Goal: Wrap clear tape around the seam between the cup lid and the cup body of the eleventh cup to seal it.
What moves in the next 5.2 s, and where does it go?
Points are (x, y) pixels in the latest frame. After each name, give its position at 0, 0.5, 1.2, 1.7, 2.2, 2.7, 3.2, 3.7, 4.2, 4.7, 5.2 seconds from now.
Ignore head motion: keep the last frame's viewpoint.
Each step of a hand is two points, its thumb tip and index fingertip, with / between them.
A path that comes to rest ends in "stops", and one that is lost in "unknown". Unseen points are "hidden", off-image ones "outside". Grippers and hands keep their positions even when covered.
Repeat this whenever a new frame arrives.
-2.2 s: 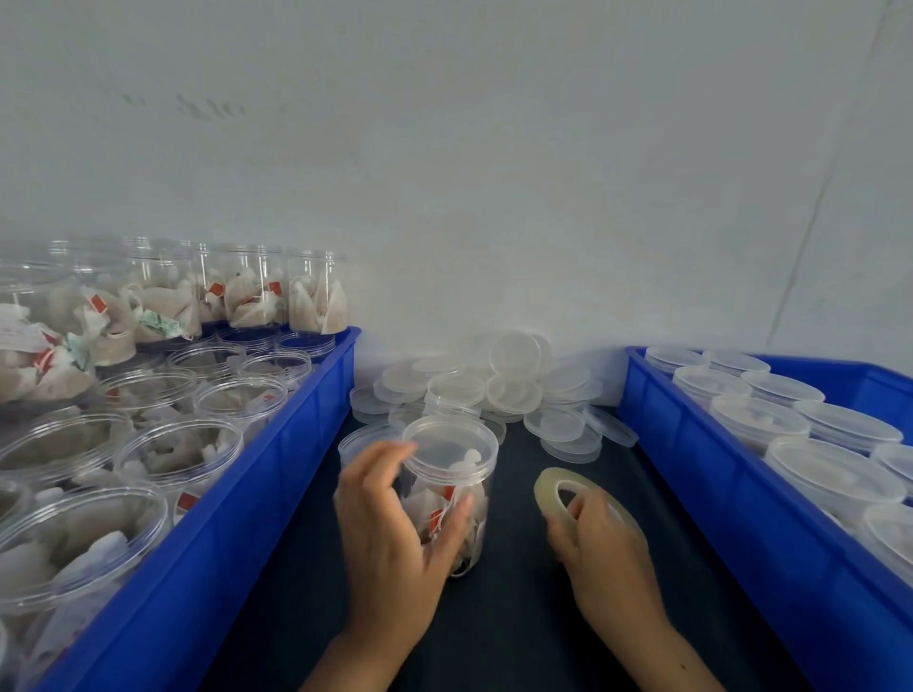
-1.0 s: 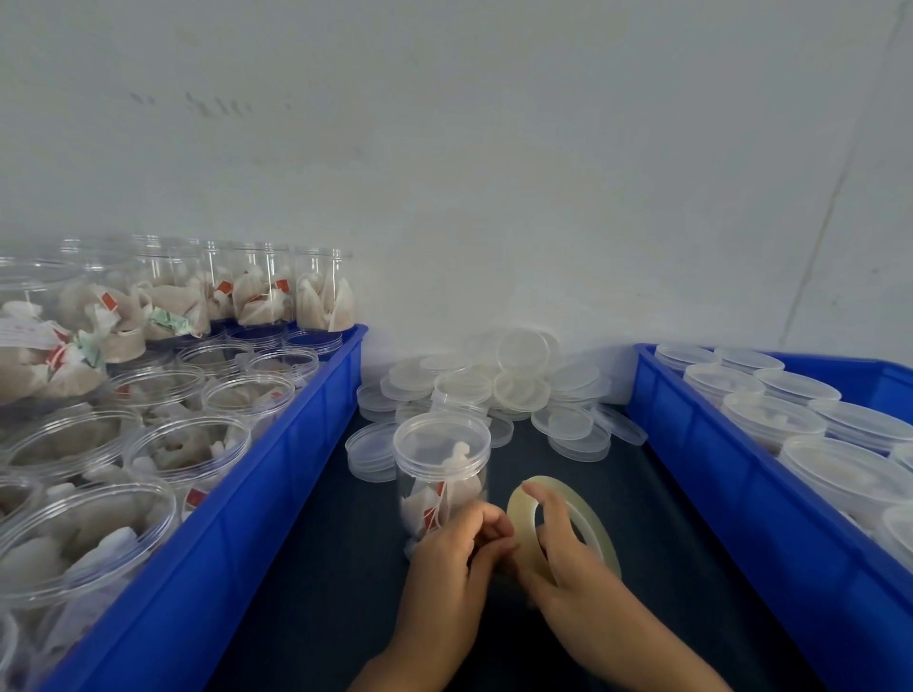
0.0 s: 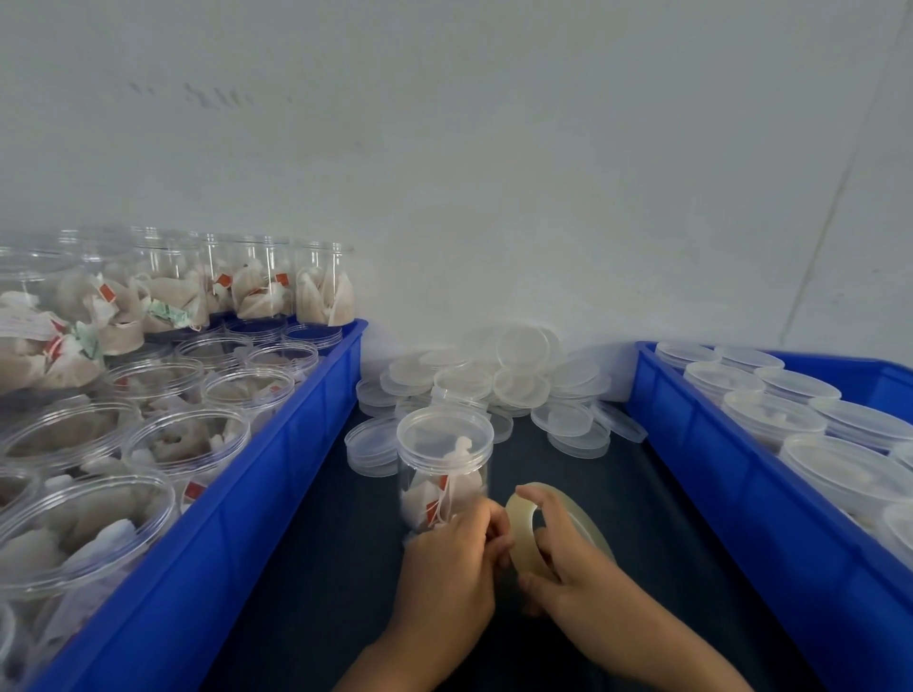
clear lidded plastic cup of tea bags: (444, 475) (444, 475) (444, 475) (444, 475) (444, 475) (444, 475) (444, 475) (444, 475) (448, 479) (446, 487) (486, 522)
roll of clear tape: (561, 542) (553, 543) (550, 548) (546, 552) (557, 528) (547, 520) (559, 543) (570, 530) (579, 517) (608, 477) (584, 480)
left hand: (506, 531)/(513, 538) (518, 522)/(520, 512) (511, 526)/(517, 522) (505, 527)/(515, 536) (509, 512)/(516, 507) (507, 507)/(513, 512) (503, 508)/(516, 524) (487, 485)/(475, 466) (494, 489)/(473, 476) (485, 512)/(415, 411) (506, 522)/(462, 413)
right hand: (509, 565)/(509, 470) (529, 544)/(512, 489) (522, 549)/(507, 495) (514, 561)/(503, 498) (533, 543)/(526, 486) (529, 554)/(513, 484) (532, 541)/(509, 511) (526, 506)/(517, 509) (539, 514)/(542, 542) (546, 495)/(538, 511) (554, 484)/(540, 508)

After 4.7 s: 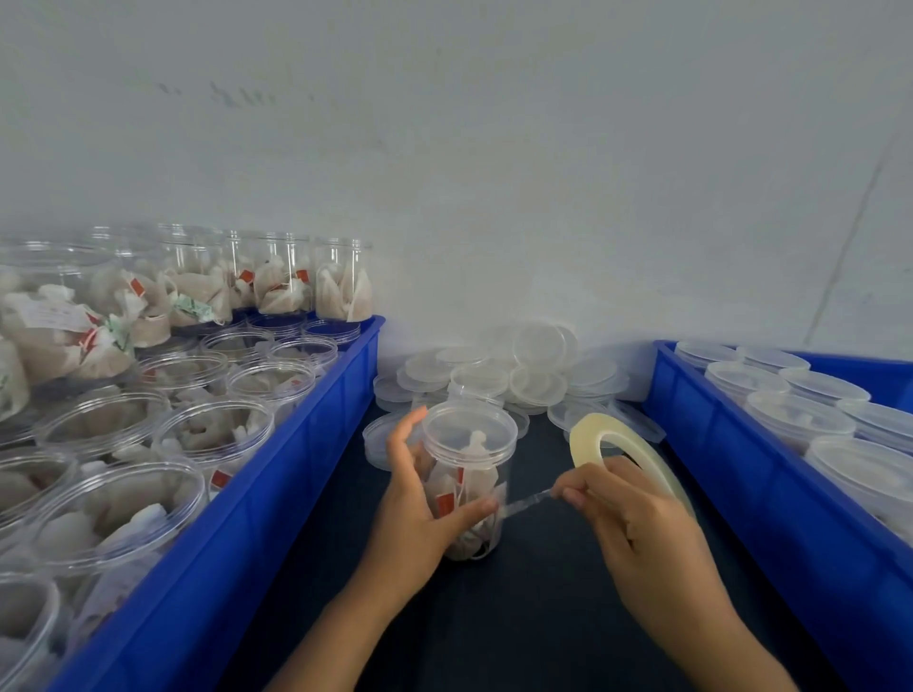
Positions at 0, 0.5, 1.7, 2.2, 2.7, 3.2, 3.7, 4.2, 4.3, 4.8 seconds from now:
clear lidded plastic cup of tea bags: (465, 481) (505, 516) (524, 532) (521, 531) (526, 532) (525, 534) (522, 535) (520, 536) (517, 538) (508, 533)
roll of clear tape: (629, 474) (607, 476) (614, 484) (608, 485) (612, 485) (610, 484) (609, 484) (599, 487) (595, 487) (638, 476)
left hand: (504, 507)/(435, 405) (526, 516)/(482, 408) (528, 464)/(526, 482) (543, 473)/(534, 497) (537, 468)/(523, 496) (529, 471)/(516, 497) (517, 486)/(476, 449) (564, 500)/(510, 431) (554, 495)/(506, 432) (544, 492)/(501, 441)
right hand: (566, 491)/(558, 507) (576, 479)/(561, 503) (575, 465)/(570, 504) (571, 463)/(557, 497) (567, 467)/(571, 512) (561, 473)/(569, 507) (558, 476)/(565, 509) (554, 488)/(555, 511) (554, 484)/(555, 512) (562, 480)/(564, 497)

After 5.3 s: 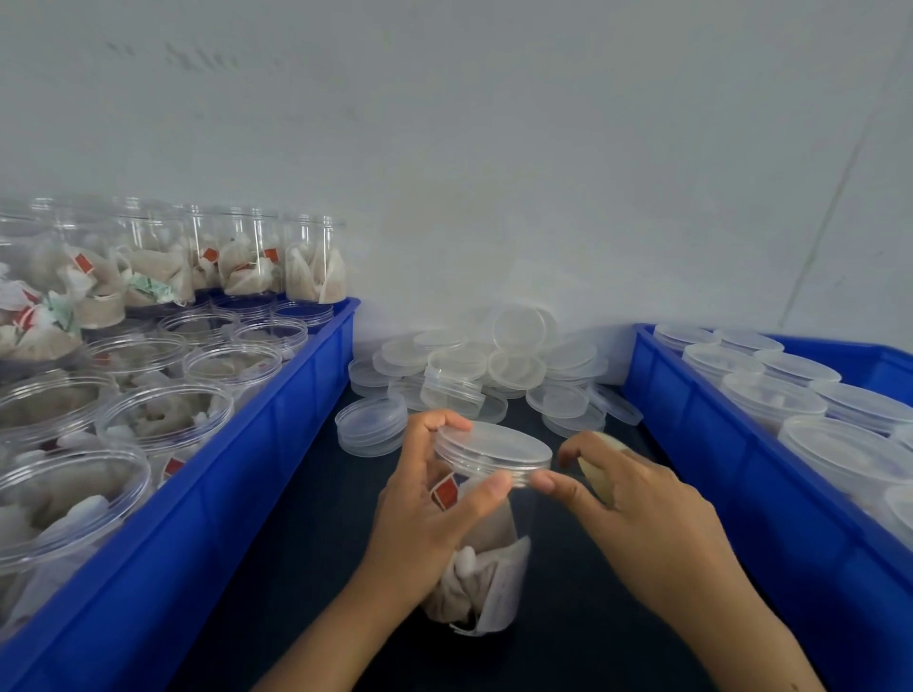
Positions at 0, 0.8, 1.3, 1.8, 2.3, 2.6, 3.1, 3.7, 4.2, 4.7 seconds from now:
clear lidded plastic cup of tea bags: (482, 525) (470, 515) (473, 524) (480, 517) (461, 514) (433, 499) (437, 505) (446, 515) (446, 518) (456, 528)
roll of clear tape: (619, 478) (582, 514) (572, 507) (562, 501) (552, 496) (546, 529) (574, 495) (566, 486) (581, 478) (583, 473)
left hand: (510, 481)/(479, 430) (488, 484)/(462, 422) (501, 494)/(471, 430) (464, 438)/(473, 438) (523, 470)/(462, 417) (489, 463)/(433, 407) (498, 471)/(445, 410) (484, 471)/(444, 418) (480, 491)/(457, 426) (491, 504)/(464, 430)
right hand: (544, 474)/(553, 460) (563, 472)/(523, 481) (554, 477)/(516, 423) (549, 475)/(521, 403) (509, 478)/(495, 408) (523, 476)/(513, 437) (560, 480)/(537, 444) (559, 464)/(521, 407) (546, 475)/(522, 477) (560, 482)/(532, 480)

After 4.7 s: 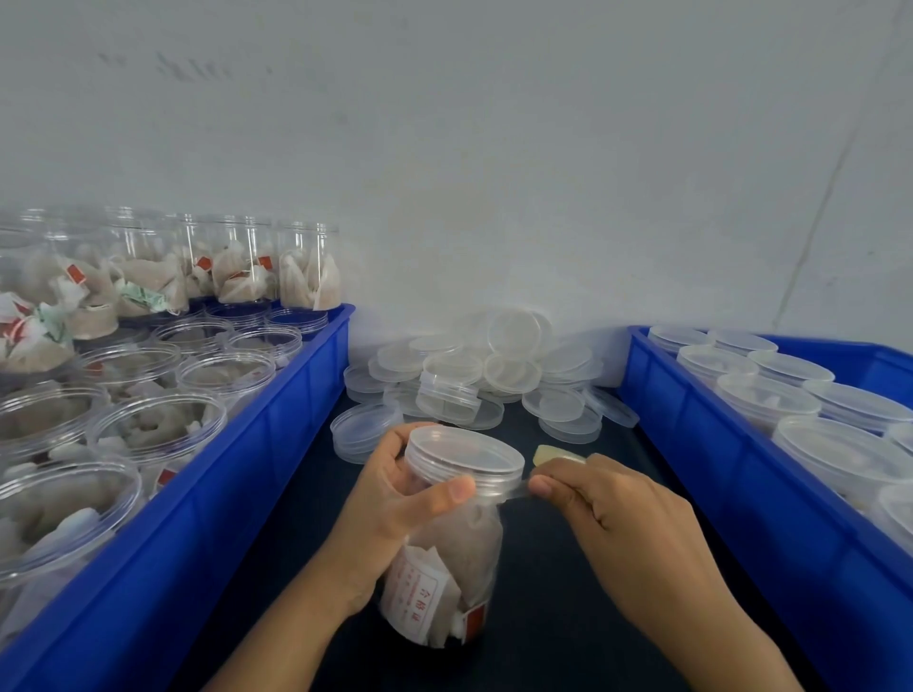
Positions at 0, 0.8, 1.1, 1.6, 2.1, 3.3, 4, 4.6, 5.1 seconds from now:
clear lidded plastic cup of tea bags: (449, 535) (467, 508) (456, 511) (435, 507) (443, 512) (453, 545) (458, 517) (450, 519) (445, 517)
roll of clear tape: (576, 478) (565, 485) (559, 485) (547, 532) (543, 506) (560, 485) (557, 502) (543, 504) (573, 568)
left hand: (483, 511)/(458, 436) (459, 444)/(451, 425) (523, 501)/(449, 425) (484, 486)/(439, 424) (503, 500)/(455, 430) (488, 512)/(489, 459) (471, 456)/(444, 385) (508, 490)/(428, 389) (493, 487)/(444, 411)
right hand: (553, 487)/(526, 485) (537, 480)/(509, 435) (528, 485)/(499, 445) (521, 482)/(497, 489) (533, 493)/(533, 533) (537, 501)/(555, 507) (518, 482)/(514, 410) (511, 486)/(505, 407) (521, 509)/(540, 571)

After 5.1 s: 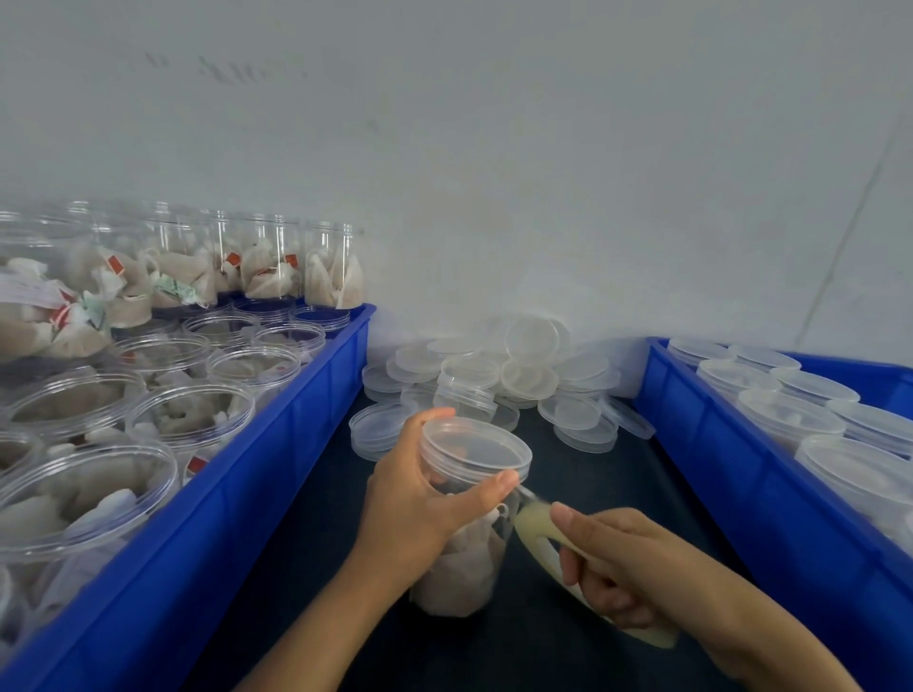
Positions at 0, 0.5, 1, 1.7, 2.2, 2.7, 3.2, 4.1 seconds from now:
clear lidded plastic cup of tea bags: (465, 517) (457, 516) (453, 523) (464, 539) (461, 524) (467, 523) (469, 523) (451, 513)
roll of clear tape: (592, 574) (575, 490) (602, 493) (589, 493) (564, 506) hidden hidden (557, 525)
left hand: (514, 489)/(466, 413) (501, 492)/(472, 420) (491, 499)/(472, 424) (494, 526)/(465, 446) (486, 477)/(476, 416) (493, 470)/(482, 415) (532, 505)/(479, 413) (494, 486)/(468, 415)
right hand: (542, 512)/(558, 575) (535, 495)/(571, 535) (575, 482)/(587, 502) (562, 500)/(583, 518) (536, 490)/(567, 540) (537, 493)/(564, 550) (540, 498)/(556, 551) (515, 497)/(572, 569)

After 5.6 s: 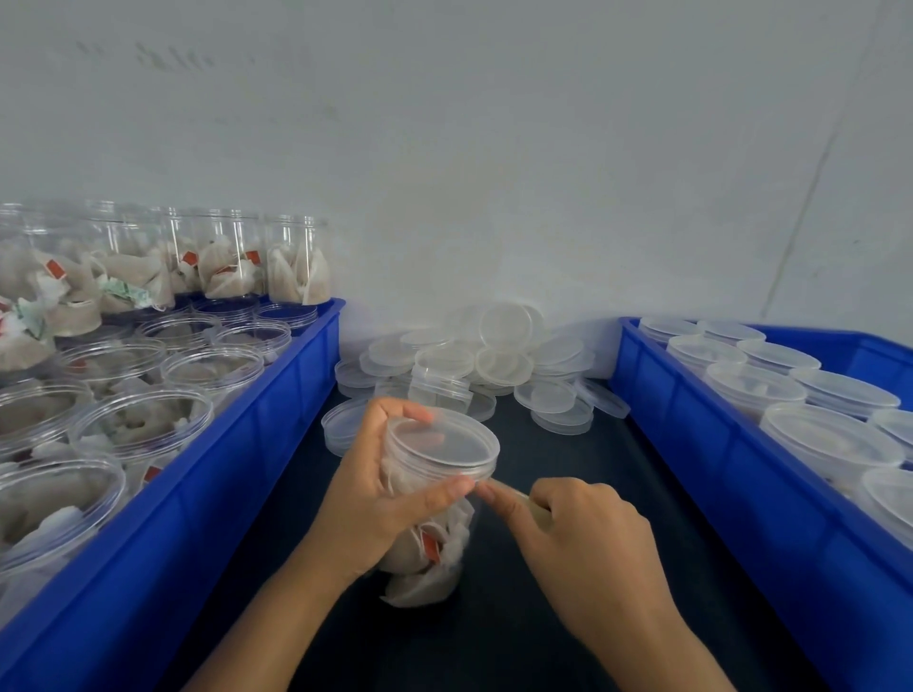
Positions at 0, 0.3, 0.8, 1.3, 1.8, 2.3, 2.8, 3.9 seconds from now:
clear lidded plastic cup of tea bags: (429, 508) (418, 503) (417, 500) (418, 503) (433, 508) (432, 513) (437, 511) (447, 515)
roll of clear tape: (539, 512) (524, 511) (508, 524) (535, 502) (542, 497) (576, 483) (563, 461) (556, 465)
left hand: (469, 492)/(436, 423) (450, 473)/(416, 416) (447, 461)/(403, 412) (457, 471)/(413, 419) (472, 503)/(432, 432) (474, 511)/(452, 419) (478, 505)/(461, 393) (534, 445)/(480, 390)
right hand: (472, 483)/(537, 538) (475, 483)/(492, 415) (469, 495)/(452, 414) (493, 488)/(480, 470) (500, 460)/(502, 458) (496, 459)/(527, 501) (500, 451)/(523, 487) (516, 465)/(519, 472)

